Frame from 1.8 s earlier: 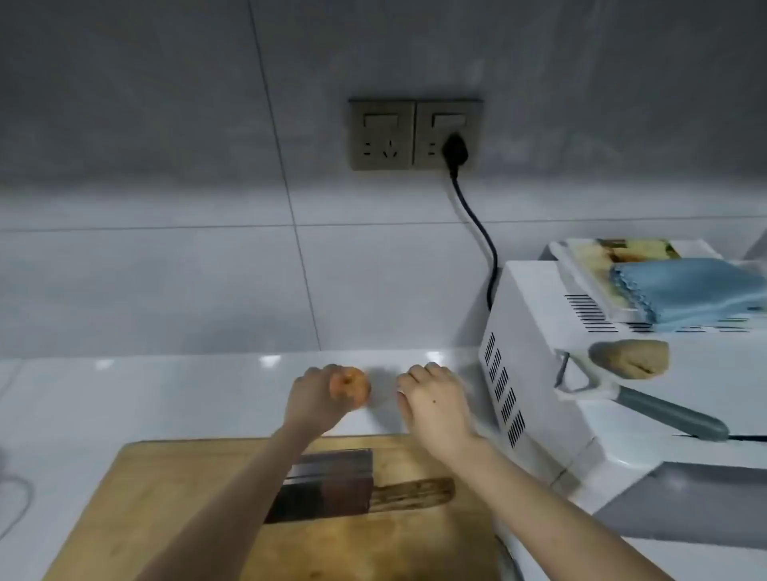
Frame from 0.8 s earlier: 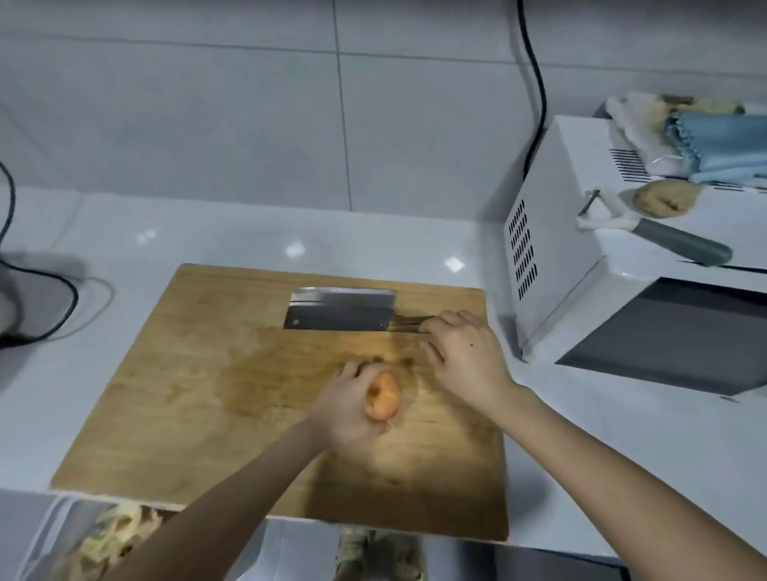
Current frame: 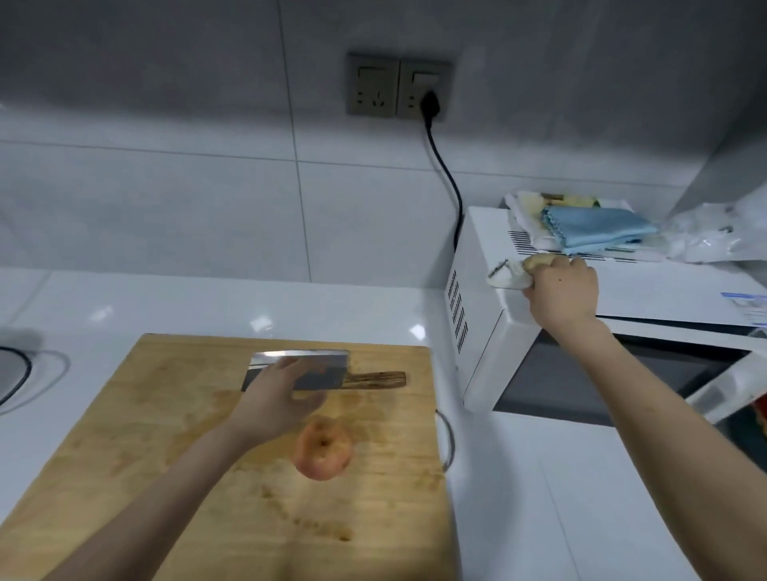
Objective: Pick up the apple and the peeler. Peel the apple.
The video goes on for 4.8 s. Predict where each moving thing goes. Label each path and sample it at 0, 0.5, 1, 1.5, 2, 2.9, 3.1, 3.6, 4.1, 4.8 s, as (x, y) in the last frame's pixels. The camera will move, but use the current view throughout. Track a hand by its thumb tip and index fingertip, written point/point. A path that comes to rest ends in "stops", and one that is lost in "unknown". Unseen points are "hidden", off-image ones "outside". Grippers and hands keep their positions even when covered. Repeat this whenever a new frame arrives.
red-yellow apple: (322, 449) (324, 446) (272, 466) outside outside outside outside outside outside outside
white peeler with teal handle: (537, 279) (374, 434) (324, 454) (44, 566) outside outside outside outside outside outside
left hand: (325, 393)/(324, 367) (312, 441)/(309, 445) (258, 432)/(275, 457) (7, 544)/(71, 561) outside outside outside outside outside outside
right hand: (537, 291)/(547, 277) (347, 433)/(357, 433) (294, 447)/(298, 455) outside/(44, 560) outside outside outside outside outside outside

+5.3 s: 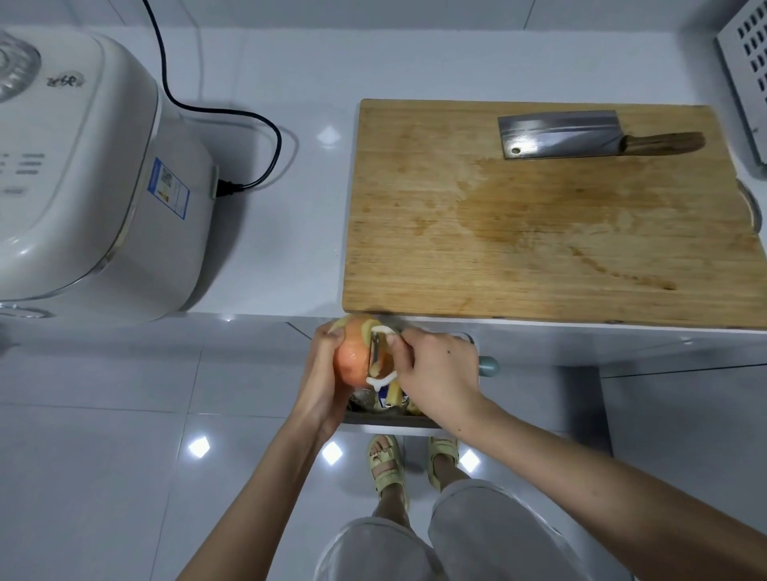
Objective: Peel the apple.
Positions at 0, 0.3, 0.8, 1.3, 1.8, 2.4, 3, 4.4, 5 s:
red-yellow apple: (362, 352) (348, 350) (350, 373) (330, 365) (353, 364) (337, 364) (355, 353) (347, 355) (341, 349)
white peeler with teal handle: (429, 361) (427, 361) (417, 358) (438, 355) (422, 352) (435, 340) (419, 355) (420, 338) (426, 343)
left hand: (343, 325)/(357, 325) (347, 331)/(345, 321) (333, 339)/(353, 342) (318, 328)/(351, 341) (357, 346)/(372, 349) (349, 354)/(363, 359) (370, 353)/(366, 339) (352, 350)/(360, 333) (335, 344)/(355, 335)
right hand: (392, 337)/(403, 362) (391, 335)/(404, 363) (380, 337)/(394, 354) (405, 331)/(416, 352) (384, 335)/(403, 349) (402, 336)/(415, 346) (394, 336)/(387, 355) (376, 322)/(368, 325) (394, 334)/(402, 350)

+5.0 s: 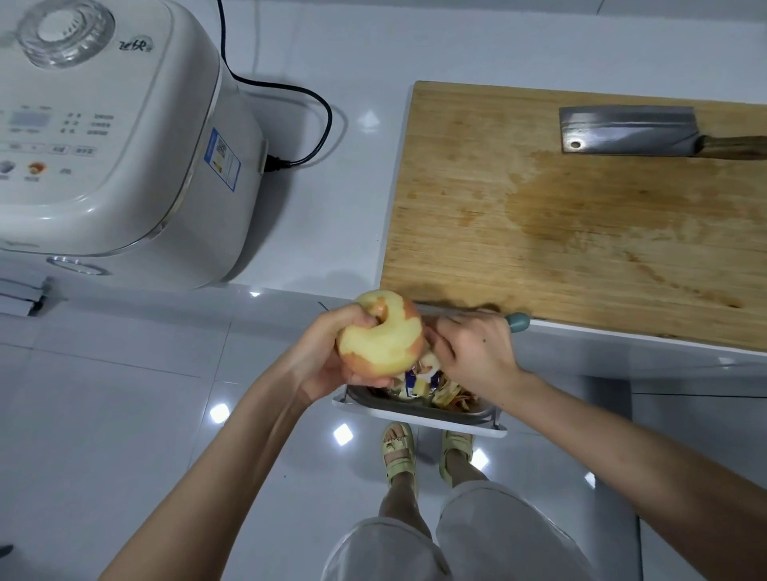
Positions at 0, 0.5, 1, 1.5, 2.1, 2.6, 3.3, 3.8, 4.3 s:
red-yellow apple: (380, 334) (382, 339) (392, 343) (386, 347) (391, 334) (381, 343) (383, 352) (377, 362) (378, 347)
white peeler with teal handle: (464, 337) (463, 372) (468, 342) (478, 329) (447, 328) (478, 337) (460, 338) (450, 343) (485, 333)
left hand: (376, 328)/(394, 321) (388, 330)/(395, 322) (398, 330)/(400, 329) (391, 325)/(402, 331) (392, 317)/(403, 319) (390, 331)/(397, 327) (384, 329)/(395, 338) (376, 342)/(390, 355) (385, 331)/(389, 337)
right hand: (432, 325)/(438, 342) (438, 317)/(439, 354) (430, 323)/(430, 328) (442, 308)/(442, 323) (384, 349)/(407, 291) (432, 321)/(434, 309) (425, 318)/(416, 319) (417, 321)/(412, 332) (451, 301)/(446, 322)

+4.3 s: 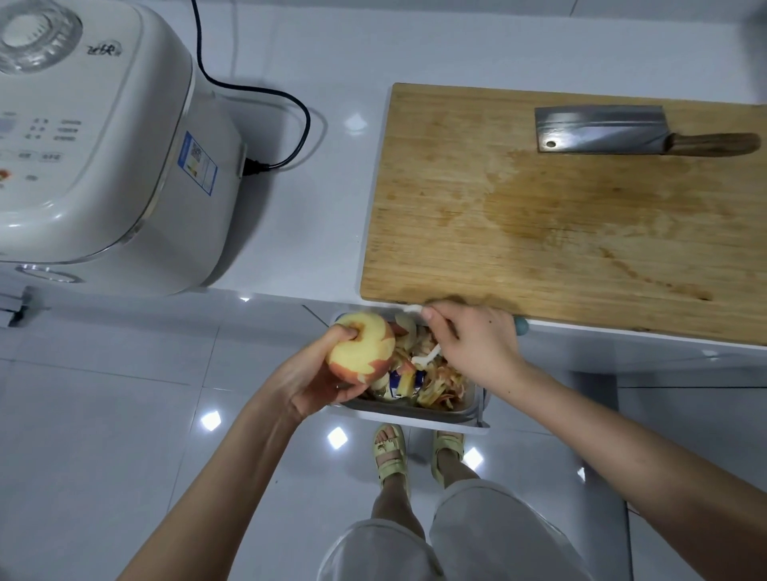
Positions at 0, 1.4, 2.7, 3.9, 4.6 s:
red-yellow apple: (358, 347) (380, 335) (365, 343) (355, 338) (368, 367)
white peeler with teal handle: (463, 331) (442, 338) (451, 345) (456, 340) (444, 348)
left hand: (364, 332)/(369, 337) (378, 317)/(382, 330) (368, 328)/(376, 330) (349, 320)/(377, 327) (368, 350)/(387, 357)
right hand: (428, 301)/(424, 321) (396, 352)/(415, 338) (413, 344)/(421, 339) (429, 320)/(412, 319) (413, 328)/(396, 319)

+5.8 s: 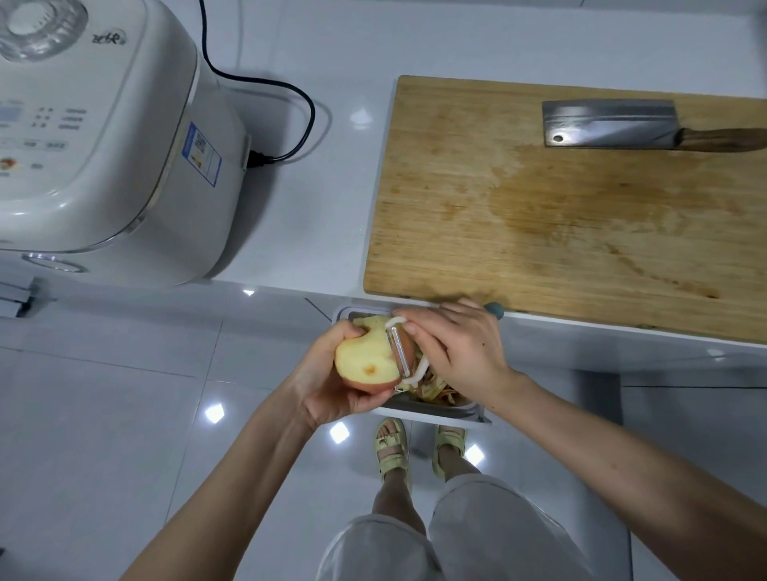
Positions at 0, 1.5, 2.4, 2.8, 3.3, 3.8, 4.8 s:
red-yellow apple: (374, 355) (356, 362) (373, 341) (383, 334) (372, 346) (367, 345) (368, 336)
white peeler with teal handle: (442, 335) (441, 330) (480, 345) (451, 325) (465, 326) (440, 318) (475, 343)
left hand: (373, 336)/(390, 348) (365, 348)/(381, 349) (377, 332)/(387, 322) (381, 319)/(399, 329) (366, 324)/(391, 343) (376, 323)/(388, 337) (376, 322)/(372, 317)
right hand: (410, 315)/(399, 309) (409, 309)/(401, 319) (437, 327)/(442, 326) (413, 308)/(405, 302) (436, 314)/(426, 320) (405, 298)/(393, 294) (427, 348)/(456, 319)

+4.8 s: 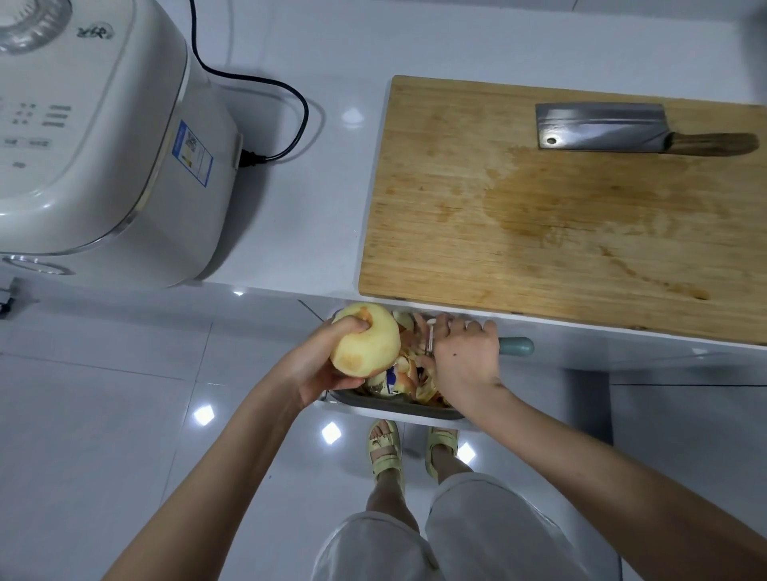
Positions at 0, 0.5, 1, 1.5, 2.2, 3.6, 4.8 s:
red-yellow apple: (364, 339) (375, 329) (353, 325) (358, 326) (365, 334) (375, 317) (404, 331)
white peeler with teal handle: (471, 345) (478, 348) (486, 343) (479, 359) (480, 358) (490, 357) (482, 370)
left hand: (372, 325)/(368, 320) (364, 311)/(397, 324) (347, 309)/(373, 319) (352, 308)/(374, 319) (359, 315)/(377, 331) (364, 300)/(396, 311) (400, 314)/(408, 321)
right hand: (423, 350)/(452, 321) (419, 344)/(455, 329) (420, 370)/(460, 331) (462, 350)/(433, 346) (458, 347)/(440, 353) (429, 334)/(456, 331) (408, 358)/(443, 352)

